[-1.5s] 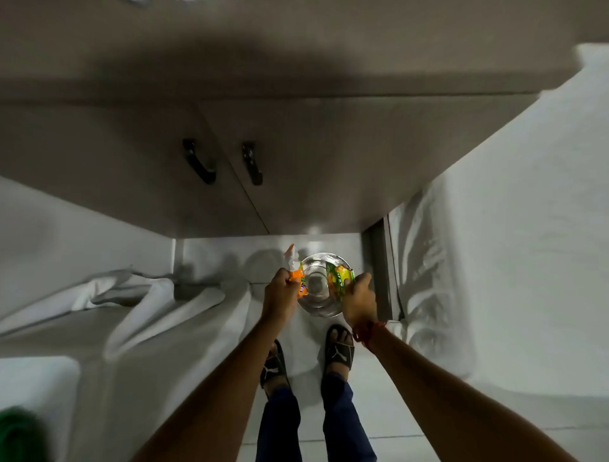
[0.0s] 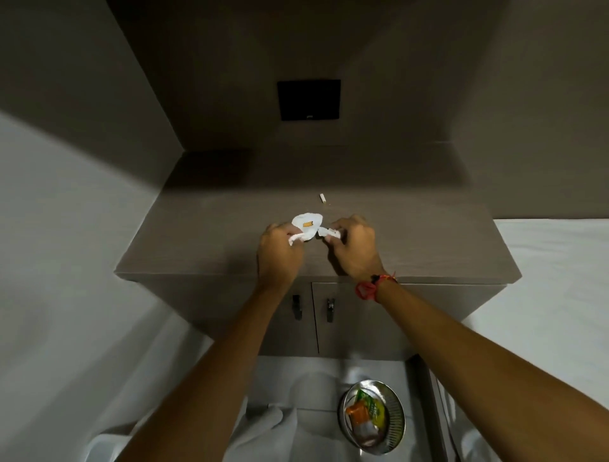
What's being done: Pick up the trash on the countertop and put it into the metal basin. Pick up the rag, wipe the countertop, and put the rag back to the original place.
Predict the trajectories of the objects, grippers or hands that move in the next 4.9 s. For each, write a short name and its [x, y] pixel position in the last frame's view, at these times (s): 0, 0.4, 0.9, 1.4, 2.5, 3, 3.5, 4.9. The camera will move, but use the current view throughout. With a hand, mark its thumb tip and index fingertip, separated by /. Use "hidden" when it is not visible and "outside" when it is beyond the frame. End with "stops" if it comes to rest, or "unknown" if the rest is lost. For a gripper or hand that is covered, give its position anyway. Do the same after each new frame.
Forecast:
larger white tissue: [305, 227] [332, 245] [348, 249] [364, 395] hidden hidden hidden hidden
small crumpled white tissue: [329, 232] [358, 242] [370, 255] [391, 401] hidden hidden hidden hidden
orange cigarette butt: [307, 224] [313, 244] [312, 235] [312, 235] hidden hidden hidden hidden
white cigarette butt: [323, 198] [323, 198] [323, 198] hidden [322, 198] [348, 241] hidden hidden
left hand: [296, 237]/[298, 231] [322, 260]/[327, 253] [335, 263]/[338, 260] [359, 400]/[361, 398] [312, 232]/[308, 233] [334, 277]/[335, 278] [362, 409]/[362, 411] outside
right hand: [329, 236]/[331, 231] [357, 246]/[355, 234] [367, 257]/[367, 249] [393, 404]/[396, 402] [314, 206]/[328, 203] [355, 245]/[354, 245] [390, 419]/[387, 421] outside

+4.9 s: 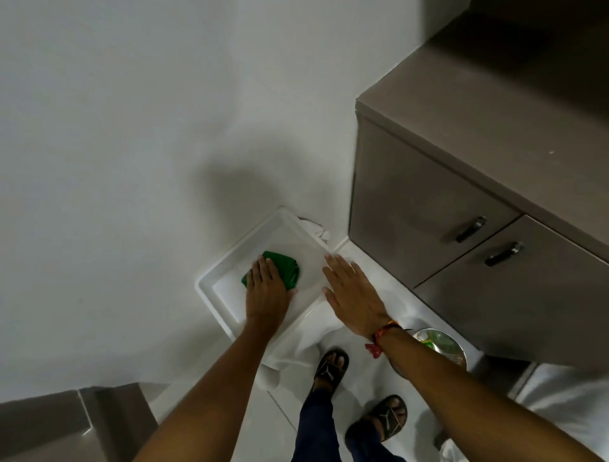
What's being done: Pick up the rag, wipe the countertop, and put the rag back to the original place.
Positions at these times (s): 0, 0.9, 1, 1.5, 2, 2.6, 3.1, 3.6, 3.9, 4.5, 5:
green rag: [276, 270] [428, 331] [423, 333] [439, 317] hidden hidden hidden [558, 318] [562, 309] [425, 307] [427, 310]
round metal basin: [440, 351] [440, 351] [440, 351] [456, 352] hidden hidden hidden [554, 315] [540, 327] [455, 338] [451, 339]
left hand: [291, 289]/[264, 261] [414, 337]/[424, 319] [408, 336]/[418, 319] [437, 313]/[442, 308] unknown
right hand: [326, 287]/[326, 269] [406, 366]/[429, 360] [403, 366]/[422, 361] [428, 374]/[431, 374] unknown

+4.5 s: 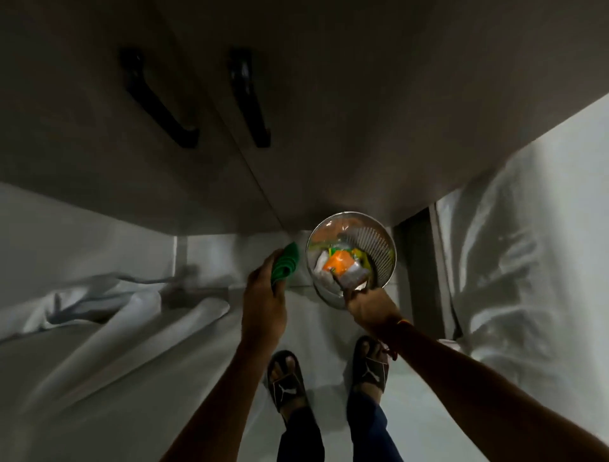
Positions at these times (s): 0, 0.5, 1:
green rag: [285, 264] [286, 270] outside
round metal basin: [350, 257] [346, 265] outside
left hand: [279, 279]/[275, 252] [277, 288]/[279, 255] outside
right hand: [358, 299]/[362, 300] [330, 296]/[330, 297] outside

